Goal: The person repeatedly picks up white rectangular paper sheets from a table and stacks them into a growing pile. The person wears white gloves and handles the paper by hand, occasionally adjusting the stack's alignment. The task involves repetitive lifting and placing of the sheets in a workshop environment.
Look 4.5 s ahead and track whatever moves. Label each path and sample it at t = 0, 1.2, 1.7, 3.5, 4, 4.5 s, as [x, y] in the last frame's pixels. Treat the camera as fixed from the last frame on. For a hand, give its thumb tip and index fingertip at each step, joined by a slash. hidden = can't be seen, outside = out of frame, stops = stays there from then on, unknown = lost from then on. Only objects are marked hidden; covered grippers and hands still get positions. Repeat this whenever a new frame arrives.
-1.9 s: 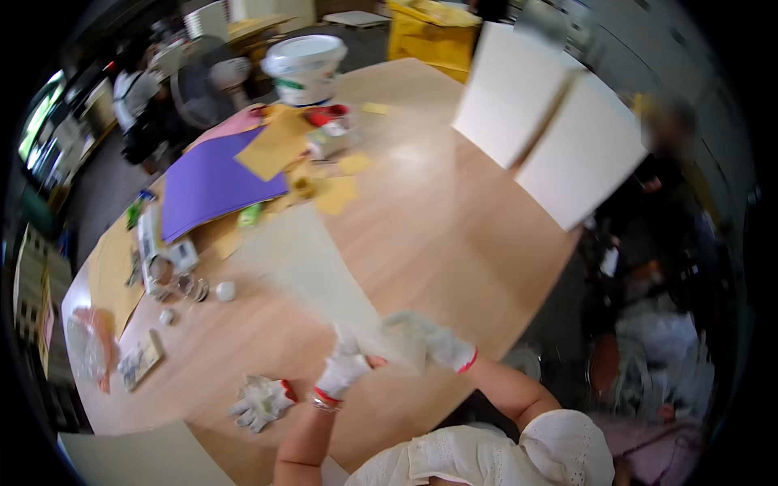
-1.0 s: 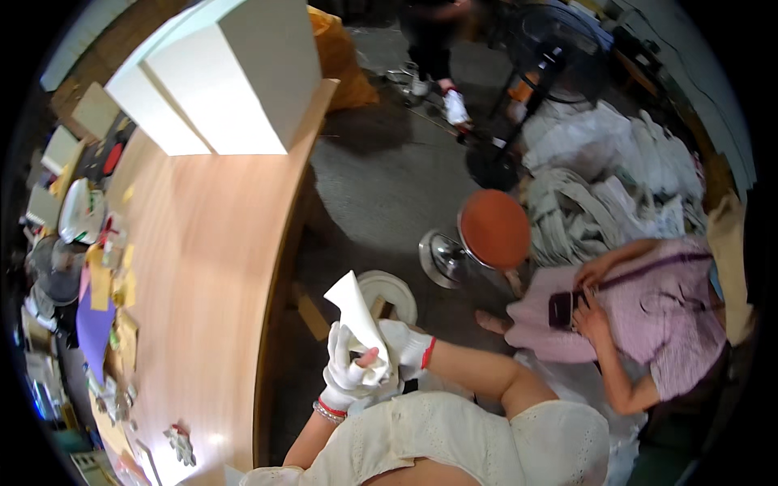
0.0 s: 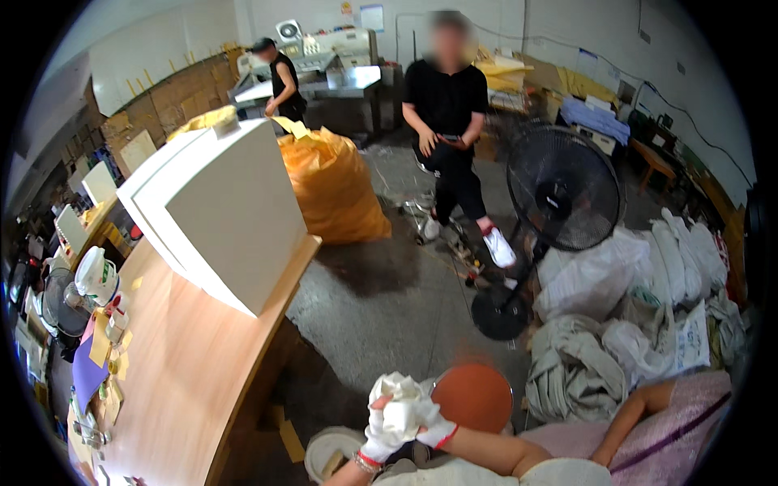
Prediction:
thin white paper sheet: [400, 407] [348, 205] [316, 134] hidden hidden hidden
tall white paper stack: [225, 213] [225, 213] [225, 213] [225, 213] [232, 303] [199, 299]
left hand: [426, 431]/[390, 390] [236, 332]/[237, 329] [277, 299]/[277, 305] [350, 252]/[345, 256] [330, 268]/[321, 267] [319, 272]/[316, 276]
right hand: [398, 397]/[387, 390] [352, 200]/[345, 206] [319, 132]/[319, 135] [207, 123]/[199, 127] [262, 243]/[270, 253] [273, 251]/[267, 261]

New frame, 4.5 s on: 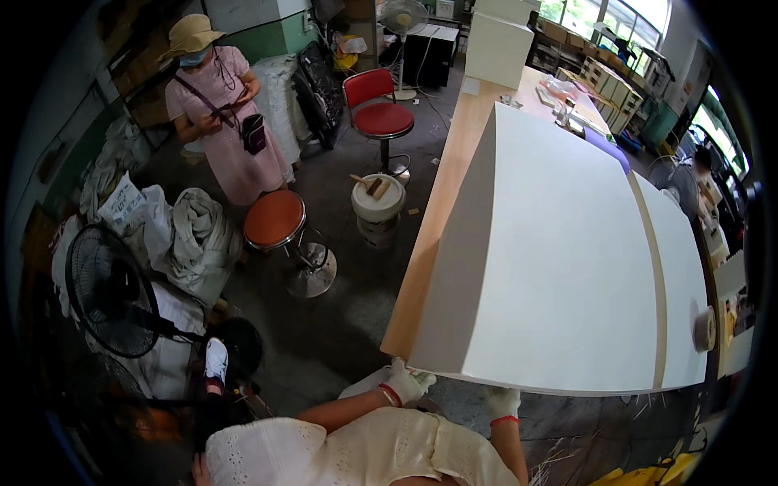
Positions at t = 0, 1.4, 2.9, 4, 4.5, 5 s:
tall white paper stack: [541, 255] [453, 202] [523, 325] [531, 267] [508, 285] [508, 285]
batch of white paper sheets: hidden hidden hidden hidden [553, 336] [579, 331]
left hand: [416, 363]/[423, 366] [380, 234]/[390, 244] [543, 226]/[546, 241] [554, 29]/[559, 39] [517, 381]/[542, 321] [533, 372]/[550, 302]
right hand: [491, 381]/[497, 371] [499, 295]/[509, 284] [408, 382]/[414, 392] [390, 363]/[410, 365] [388, 371]/[406, 368] [395, 371]/[408, 367]

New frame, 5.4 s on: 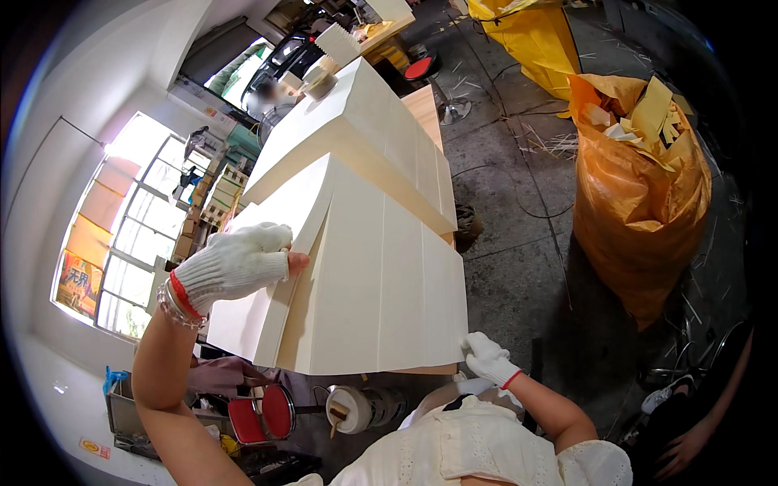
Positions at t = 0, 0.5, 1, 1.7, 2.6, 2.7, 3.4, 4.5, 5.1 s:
batch of white paper sheets: [275, 237] [270, 239] [265, 232] [268, 232] [229, 283] [222, 290] [218, 303] [136, 275] [160, 285]
left hand: [307, 254]/[267, 268] [306, 256]/[269, 268] [309, 255]/[271, 265] [314, 260]/[278, 264] [310, 287]/[301, 250] [297, 317]/[293, 265] [299, 319]/[265, 283] [101, 254]/[105, 245] [131, 279]/[133, 266]
right hand: [473, 355]/[466, 343] [471, 354]/[466, 346] [471, 353]/[468, 345] [472, 351]/[467, 344] [338, 261]/[315, 250] [338, 262]/[315, 250] [299, 282]/[285, 259] [246, 350]/[228, 327] [250, 350]/[224, 328]

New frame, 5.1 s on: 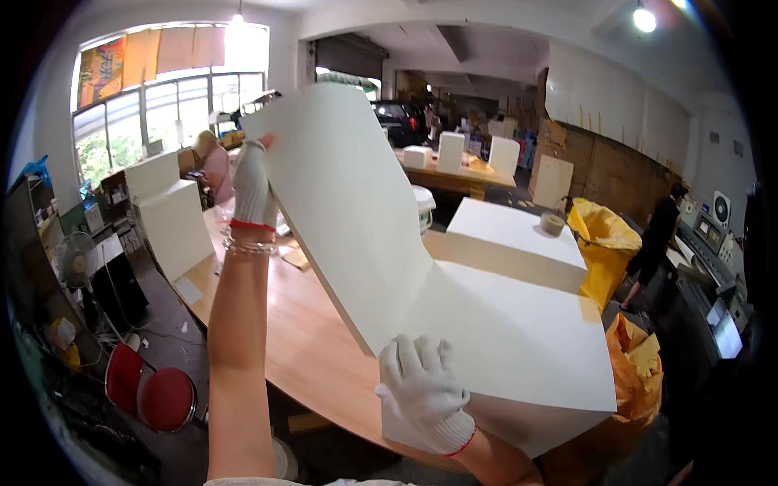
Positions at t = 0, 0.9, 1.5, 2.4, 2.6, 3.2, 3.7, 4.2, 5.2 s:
batch of white paper sheets: [346, 213] [256, 270] [307, 356] stops
left hand: [257, 137]/[275, 131] [272, 276]/[260, 262] [282, 337]/[280, 334] [215, 460]/[215, 466] outside outside outside [125, 437]/[121, 434] [118, 376]/[118, 376]
right hand: [388, 388]/[398, 348] [287, 365]/[303, 349] [316, 397]/[336, 397] [337, 424]/[333, 403] [337, 421]/[329, 403] [336, 418]/[331, 404] [343, 421]/[339, 400] [225, 449]/[230, 448] [199, 403]/[211, 413]

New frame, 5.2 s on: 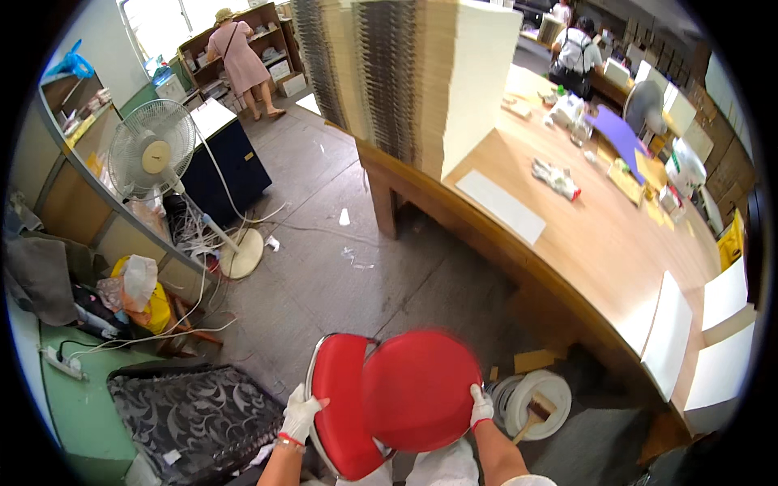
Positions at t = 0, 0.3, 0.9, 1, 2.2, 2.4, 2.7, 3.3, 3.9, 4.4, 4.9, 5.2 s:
red swivel chair with backrest: [404, 392] [354, 367] [326, 348] [330, 344] hidden hidden [300, 321] stops
left hand: [327, 399]/[319, 393] [277, 379]/[274, 366] [243, 359]/[229, 348] [239, 351]/[218, 336] [391, 160]/[405, 152] [382, 171]/[397, 161] [385, 167]/[395, 174] [362, 282]/[359, 285] [359, 283]/[353, 296] [368, 294]/[365, 310] stops
right hand: [474, 387]/[475, 389] [428, 352]/[439, 359] [410, 339]/[421, 338] [437, 344]/[434, 344] [502, 142]/[503, 143] [498, 135]/[499, 132] [506, 143]/[509, 140] [541, 163]/[544, 158] [585, 168]/[588, 162] [564, 166]/[567, 155] [560, 174]/[563, 163] [563, 184]/[566, 174]

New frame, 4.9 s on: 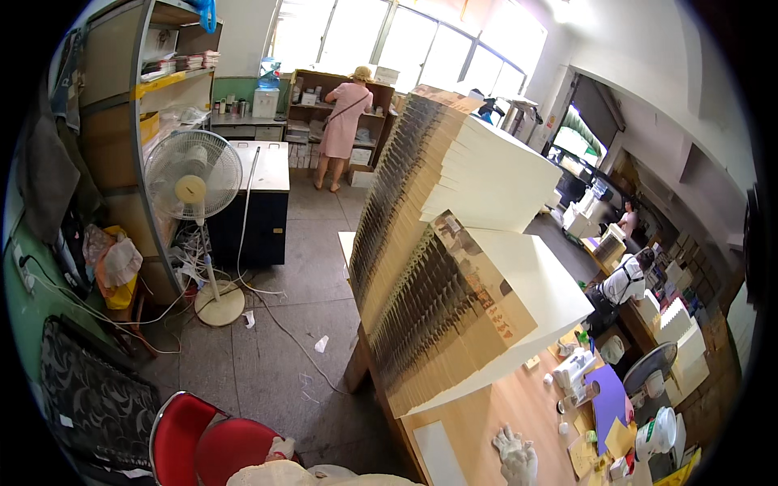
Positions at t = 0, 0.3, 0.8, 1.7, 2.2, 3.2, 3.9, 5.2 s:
left hand: [290, 440]/[281, 444] [292, 445]/[281, 448] [302, 443]/[303, 440] outside outside unknown
right hand: [514, 458]/[525, 445] [509, 468]/[521, 456] outside/[515, 485] unknown

